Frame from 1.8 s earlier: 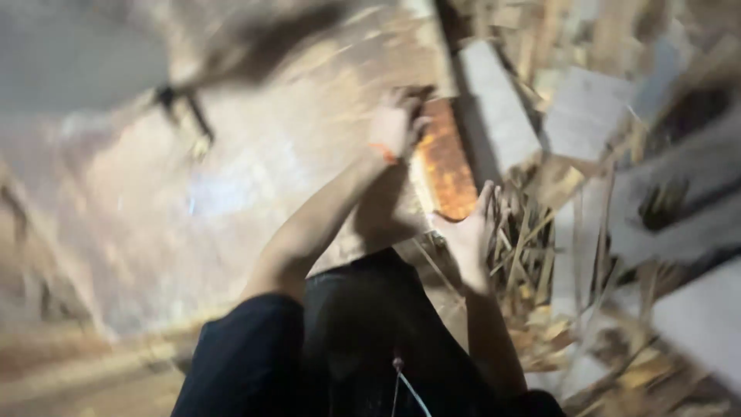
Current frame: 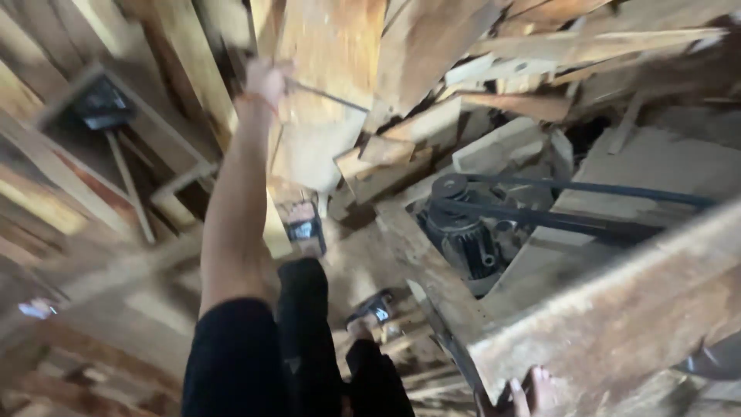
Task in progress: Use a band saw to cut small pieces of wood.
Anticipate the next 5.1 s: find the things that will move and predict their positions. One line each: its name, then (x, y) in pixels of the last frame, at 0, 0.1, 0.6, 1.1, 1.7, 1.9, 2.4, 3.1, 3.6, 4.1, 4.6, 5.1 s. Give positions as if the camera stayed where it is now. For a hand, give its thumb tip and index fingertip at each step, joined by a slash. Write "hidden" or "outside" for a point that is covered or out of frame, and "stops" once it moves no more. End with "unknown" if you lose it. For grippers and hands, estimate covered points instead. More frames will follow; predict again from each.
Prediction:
long tan wooden board: (330, 49) (328, 27) (390, 313) outside outside outside outside outside outside outside outside outside
left hand: (291, 56)/(288, 58) (289, 77)/(287, 79) (304, 372)/(304, 362) outside outside/(463, 415) outside outside outside (495, 414)/outside (496, 412)/outside (504, 414)/outside (541, 407)/(567, 414)
right hand: (481, 375)/(510, 374) (472, 370)/(504, 363) outside outside outside outside outside outside outside outside outside outside

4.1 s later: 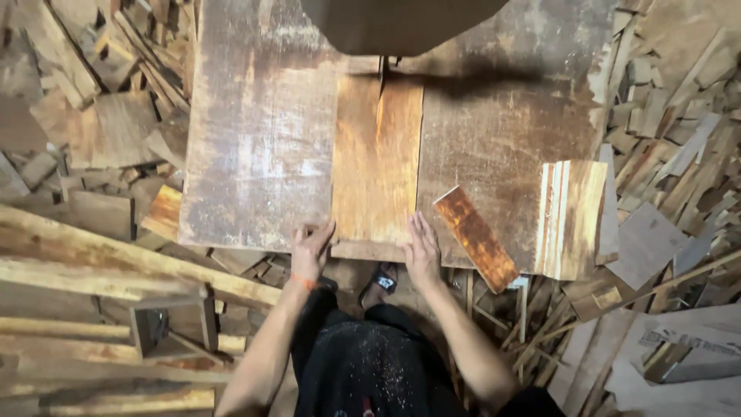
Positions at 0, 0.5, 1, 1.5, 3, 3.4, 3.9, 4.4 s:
long tan wooden board: (376, 159) (377, 156) (375, 131) (377, 95) (350, 42) (309, 79) (283, 208) (344, 216)
narrow tan wood slat: hidden hidden hidden hidden (438, 50) (457, 139) (375, 161) (394, 187)
left hand: (330, 243)/(333, 222) (327, 236)/(332, 216) (328, 201)/(334, 180) (330, 151)/(337, 132) (364, 71)/(330, 30) (313, 133)/(282, 108) (300, 265)/(303, 261) (423, 285)/(426, 281)
right hand: (402, 245)/(411, 219) (404, 235)/(412, 209) (401, 200)/(411, 173) (402, 154)/(411, 126) (417, 93)/(440, 77) (460, 204)/(489, 188) (444, 195)/(438, 157) (374, 272)/(392, 201)

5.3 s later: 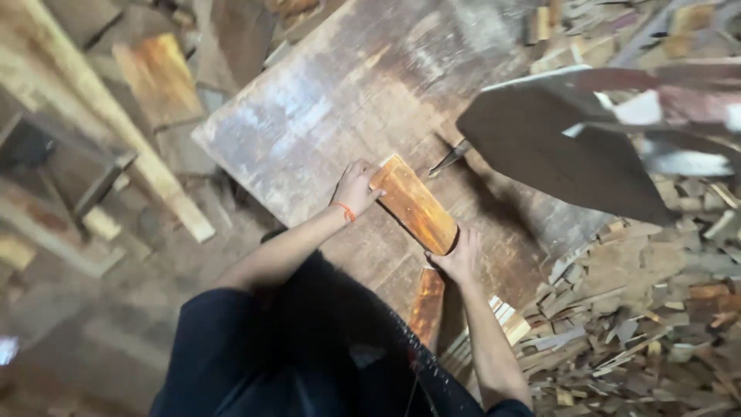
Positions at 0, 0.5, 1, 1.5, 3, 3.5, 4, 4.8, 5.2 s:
reddish-orange wood slat: (426, 307) (426, 307) (426, 307) (426, 307) (420, 258) (411, 259) (359, 245) (345, 234) (339, 220)
long tan wooden board: (415, 205) (398, 242) (399, 231) (403, 232) (385, 241) (382, 240) (381, 247) (455, 289) (452, 281)
narrow tan wood slat: (405, 215) (397, 229) (388, 243) (393, 246) hidden hidden hidden hidden hidden
left hand: (385, 190)/(386, 179) (375, 244)/(369, 216) (365, 224)/(362, 203) (369, 222)/(368, 205) (377, 221)/(375, 201) (375, 220)/(374, 203) (364, 219)/(363, 205) (407, 276)/(440, 241) (400, 264)/(434, 231)

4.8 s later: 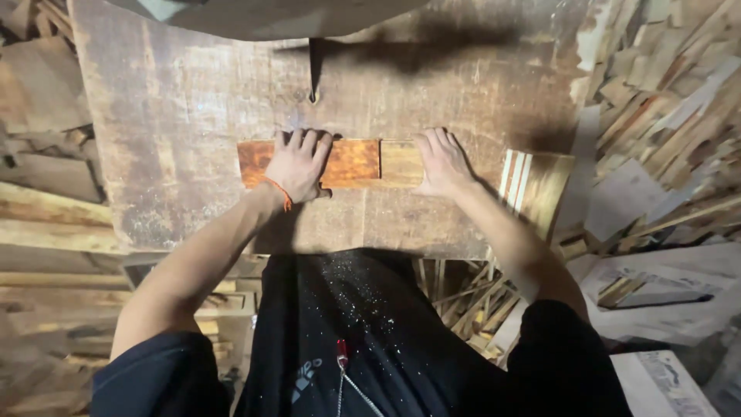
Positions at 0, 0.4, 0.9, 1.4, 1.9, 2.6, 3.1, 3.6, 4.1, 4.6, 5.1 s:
reddish-orange wood slat: (310, 163) (292, 160) (281, 156) (278, 153) (275, 154) (294, 144) (277, 115) (258, 83) (321, 161) (374, 227) (529, 172)
long tan wooden board: (394, 164) (379, 163) (367, 159) (366, 155) (361, 152) (355, 159) (346, 138) (336, 115) (372, 200) (407, 282) (560, 231)
left hand: (329, 196)/(328, 136) (310, 194)/(308, 135) (299, 184)/(295, 123) (297, 182)/(292, 122) (291, 183)/(286, 120) (290, 160)/(286, 102) (290, 130)/(296, 87) (284, 116)/(276, 59) (246, 185)/(225, 132) (404, 279)/(438, 234) (562, 220)/(615, 228)
right hand: (413, 189)/(417, 138) (393, 187)/(400, 141) (386, 184)/(391, 130) (386, 185)/(393, 125) (381, 181)/(386, 122) (367, 156)/(369, 130) (377, 137)/(368, 118) (380, 130)/(387, 106) (499, 139)/(528, 126) (503, 273)/(513, 250) (581, 261)/(585, 256)

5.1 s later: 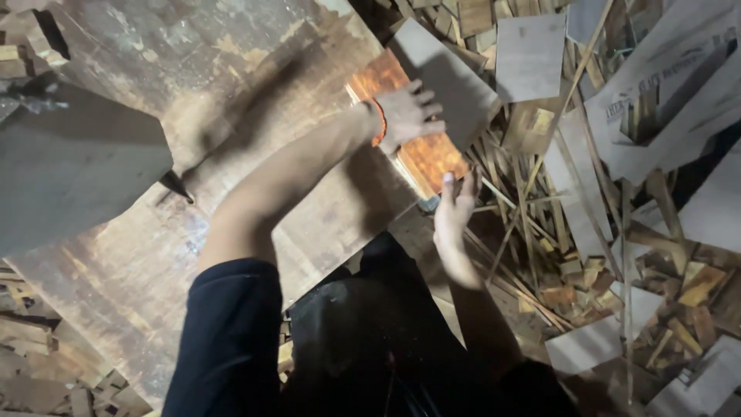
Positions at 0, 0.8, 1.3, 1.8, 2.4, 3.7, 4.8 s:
reddish-orange wood slat: (408, 125) (443, 138) (470, 115) outside stops
long tan wooden board: (403, 168) (415, 138) (421, 122) hidden hidden hidden hidden
short yellow-orange wooden board: (190, 367) (190, 367) (190, 367) (190, 367) (190, 367) (317, 252) (305, 200)
left hand: (389, 159)/(441, 126) (414, 57)/(405, 66) (420, 38)/(408, 39) (263, 136)/(237, 112) (235, 376)/(231, 379) (295, 320)/(294, 310) (316, 280)/(292, 269)
right hand: (448, 176)/(462, 165) (470, 149)/(451, 143) (459, 134)/(449, 132) (394, 174)/(399, 151) (226, 343)/(189, 327) (337, 279)/(332, 256) (357, 246)/(340, 219)

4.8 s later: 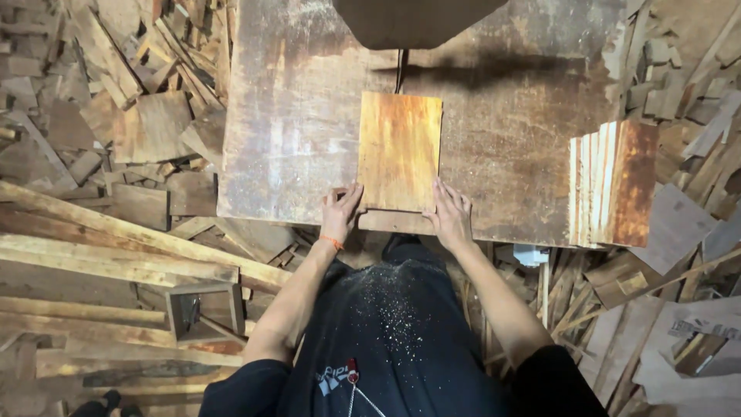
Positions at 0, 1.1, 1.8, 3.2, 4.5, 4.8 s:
short yellow-orange wooden board: (399, 153) (401, 161) (401, 122) (398, 116) (365, 102) (362, 102)
narrow yellow wood slat: hidden hidden hidden hidden (431, 68) (451, 82)
left hand: (364, 211)/(360, 184) (361, 201)/(359, 178) (359, 153)/(361, 131) (354, 145)/(358, 124) (367, 89)/(339, 53) (365, 89)/(337, 53)
right hand: (424, 214)/(438, 181) (424, 208)/(438, 175) (431, 162)/(439, 126) (422, 146)/(429, 123) (410, 95)/(433, 64) (436, 119)/(457, 94)

